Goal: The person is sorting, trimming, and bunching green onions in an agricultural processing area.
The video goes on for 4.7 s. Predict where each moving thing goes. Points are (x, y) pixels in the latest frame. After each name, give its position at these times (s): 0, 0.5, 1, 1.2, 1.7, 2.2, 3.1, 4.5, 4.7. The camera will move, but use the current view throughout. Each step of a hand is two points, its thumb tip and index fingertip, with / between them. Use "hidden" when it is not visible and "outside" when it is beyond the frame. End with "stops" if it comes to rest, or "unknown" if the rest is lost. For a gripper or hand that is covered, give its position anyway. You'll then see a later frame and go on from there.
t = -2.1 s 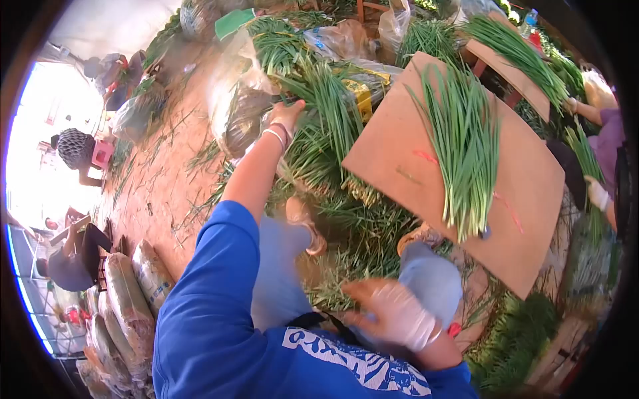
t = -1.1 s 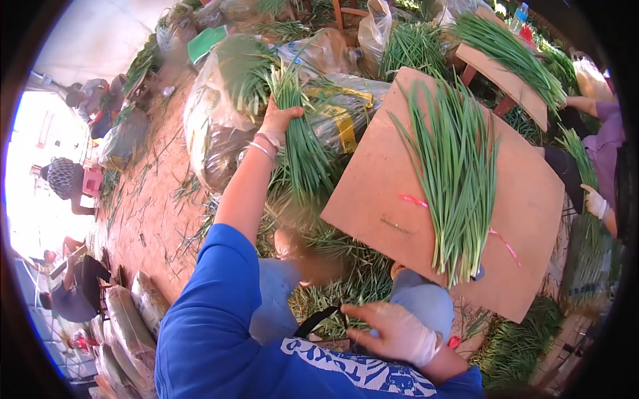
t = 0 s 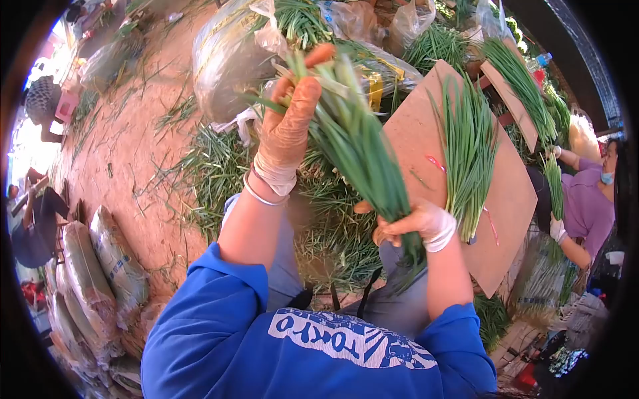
bunch of green onions: (364, 155) (392, 182) (373, 177) (385, 162) (407, 150) (396, 160) (420, 156) stops
left hand: (304, 79)/(322, 60) (196, 92)/(230, 89) (313, 129)/(322, 118) (210, 93)/(221, 92) (254, 217)/(273, 207) (298, 108)/(319, 101) (323, 118)/(335, 123) (323, 115)/(334, 107) (260, 83)/(288, 71)
right hand: (386, 232)/(362, 208) (420, 240)/(414, 234) (404, 227)/(400, 218) (404, 220)/(397, 204) (410, 219)/(406, 196) (411, 232)/(397, 208) (417, 225)/(411, 206) (412, 224)/(407, 204) (415, 223)/(411, 207)

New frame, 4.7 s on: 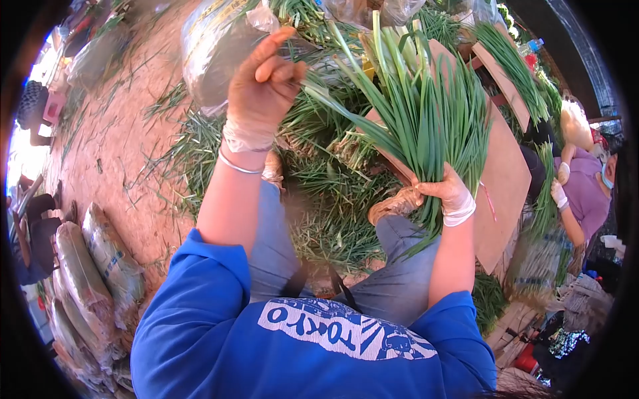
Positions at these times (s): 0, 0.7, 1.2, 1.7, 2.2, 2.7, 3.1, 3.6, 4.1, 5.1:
bunch of green onions: (414, 125) (397, 121) (389, 122) (356, 118) (340, 142) (368, 259) (375, 270) (360, 213) (344, 223) (341, 217)
left hand: (261, 45)/(289, 33) (285, 58)/(305, 69) (269, 64)/(282, 46) (314, 71)/(314, 80) (244, 90)/(243, 106) (254, 229)/(257, 215) (244, 121)/(245, 129) (133, 84)/(163, 47) (340, 189)/(337, 112) (172, 80)/(166, 72)
right hand: (419, 190)/(414, 173) (405, 179)/(404, 168) (400, 179)/(398, 167) (395, 177)/(391, 158) (378, 194)/(366, 170) (393, 291)/(369, 268) (390, 318)/(371, 288) (365, 261)/(366, 249) (355, 268)/(354, 255) (351, 266)/(350, 251)

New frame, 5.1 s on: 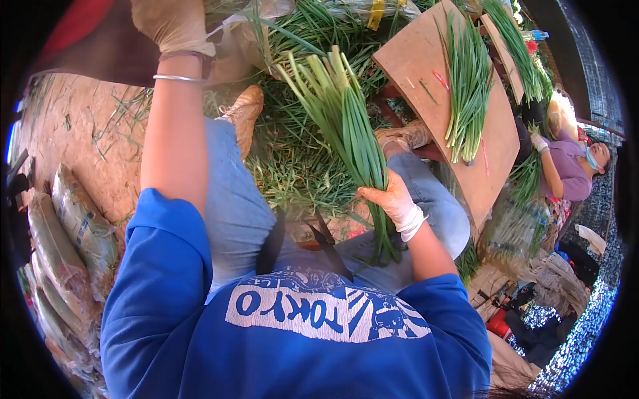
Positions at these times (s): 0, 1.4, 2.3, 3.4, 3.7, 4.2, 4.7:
bunch of green onions: (351, 135) (363, 127) (352, 125) (442, 172) (405, 50) (398, 11) (300, 14)
folded pale green banknote: hidden (504, 119) (504, 119) (504, 119) (504, 119) (504, 112) (481, 177)
crumpled whitish banknote: hidden (502, 167) (502, 167) (502, 167) (496, 157) (488, 164) (463, 187)
left hand: outside (334, 26)/(327, 20) outside (393, 196)/(421, 166) (416, 110)/(413, 84) (420, 66)/(408, 45) outside
right hand: (361, 190)/(359, 174) (364, 179)/(359, 162) (366, 181)/(362, 163) (515, 177)/(506, 170) (497, 155)/(503, 160) (499, 119)/(501, 118) (479, 154)/(465, 158)

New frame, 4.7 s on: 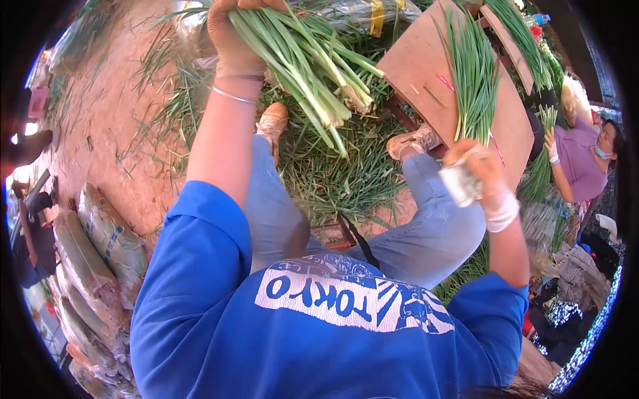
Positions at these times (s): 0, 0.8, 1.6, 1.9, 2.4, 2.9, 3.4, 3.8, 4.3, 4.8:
bunch of green onions: (285, 50) (244, 64) (335, 98) (305, 92) (321, 98) (319, 72) (315, 60) (299, 61) (341, 76) (266, 64)
folded pale green banknote: (465, 180) hidden hidden hidden hidden (409, 106) (427, 116) (441, 123) (397, 100) (412, 107)
crumpled whitish banknote: (456, 189) (456, 232) hidden hidden hidden (394, 152) (416, 156) (433, 160) (387, 134) (416, 207)
left hand: outside (195, 20)/outside (326, 32)/(337, 51) (275, 24)/(318, 8) (305, 23)/(351, 5) (299, 12)/(340, 4) (289, 5)/outside (269, 12)/(284, 15) (332, 42)/(350, 23) (210, 5)/outside
right hand: (470, 155)/(459, 160) (442, 216)/(417, 209) (379, 127)/(363, 94) (389, 207)/(369, 206) (362, 127)/(360, 110) (379, 124)/(366, 109) (476, 186)/(460, 199) (424, 159)/(407, 146) (380, 90)/(373, 90) (397, 198)/(391, 194)

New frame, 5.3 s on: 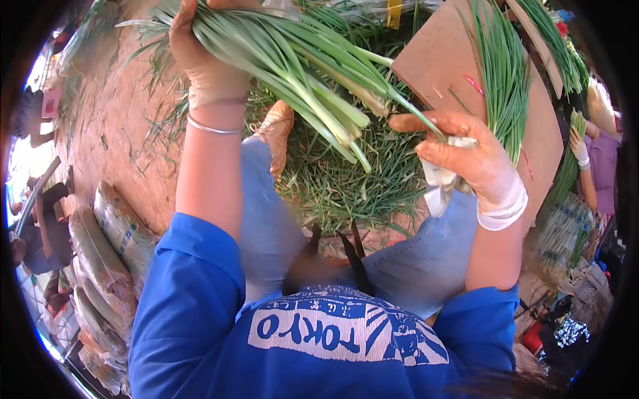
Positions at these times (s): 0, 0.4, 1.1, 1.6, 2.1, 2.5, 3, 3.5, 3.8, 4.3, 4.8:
bunch of green onions: (275, 55) (292, 60) (315, 68) (250, 39) (218, 25) (281, 35) (288, 57) (330, 68) (341, 80) (333, 92) (317, 84)
folded pale green banknote: (449, 155) (422, 150) hidden hidden hidden (474, 151) (462, 186) (399, 144) (401, 124) (394, 125) (387, 125)
crumpled whitish banknote: (437, 194) (423, 185) hidden hidden (419, 174) (414, 179) (408, 186) (401, 193) (395, 170) (392, 168) (390, 165)
left hand: (191, 1)/outside outside (273, 3)/outside (189, 21)/(197, 16) (192, 16)/(209, 7) (242, 0)/outside outside outside outside outside outside
right hand: (419, 150)/(402, 131) (410, 114)/(403, 137) (368, 109)/(363, 84) (417, 116)/(424, 120) (406, 143)/(403, 133) (432, 103)/(444, 49) (420, 170)/(411, 143) (378, 145)/(383, 139) (377, 125)/(384, 121) (378, 120)/(386, 122) (369, 127)/(370, 114)

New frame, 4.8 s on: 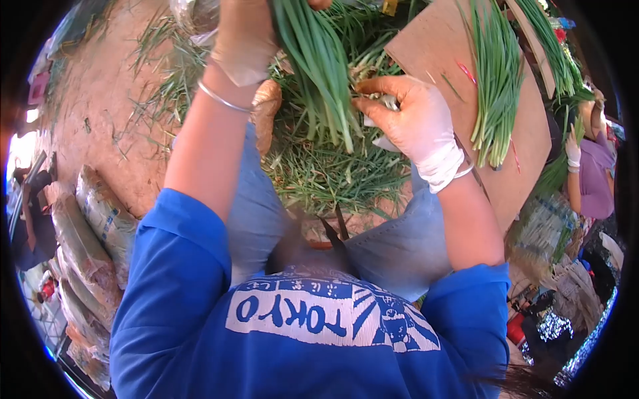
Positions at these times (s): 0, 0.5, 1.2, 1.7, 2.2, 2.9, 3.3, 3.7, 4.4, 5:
bunch of green onions: (315, 55) (307, 19) outside (273, 47) (251, 39) (325, 51) (313, 40) (279, 27) (362, 77) (327, 60)
folded pale green banknote: (382, 102) hidden hidden hidden (430, 150) hidden hidden hidden hidden hidden
crumpled whitish banknote: (384, 143) (369, 146) (381, 142) (400, 176) (406, 166) hidden hidden hidden hidden (350, 20)
left hand: outside outside outside outside outside outside outside outside (380, 39)/(406, 42) (335, 5)/(371, 4)
right hand: (364, 102)/(366, 91) (359, 105)/(362, 95) (370, 103)/(374, 94) (390, 154)/(392, 151) (397, 140)/(397, 121) (373, 97)/(376, 93) (366, 91)/(369, 91) (378, 82)/(384, 86) (426, 33)/(401, 22) (411, 72)/(387, 35)

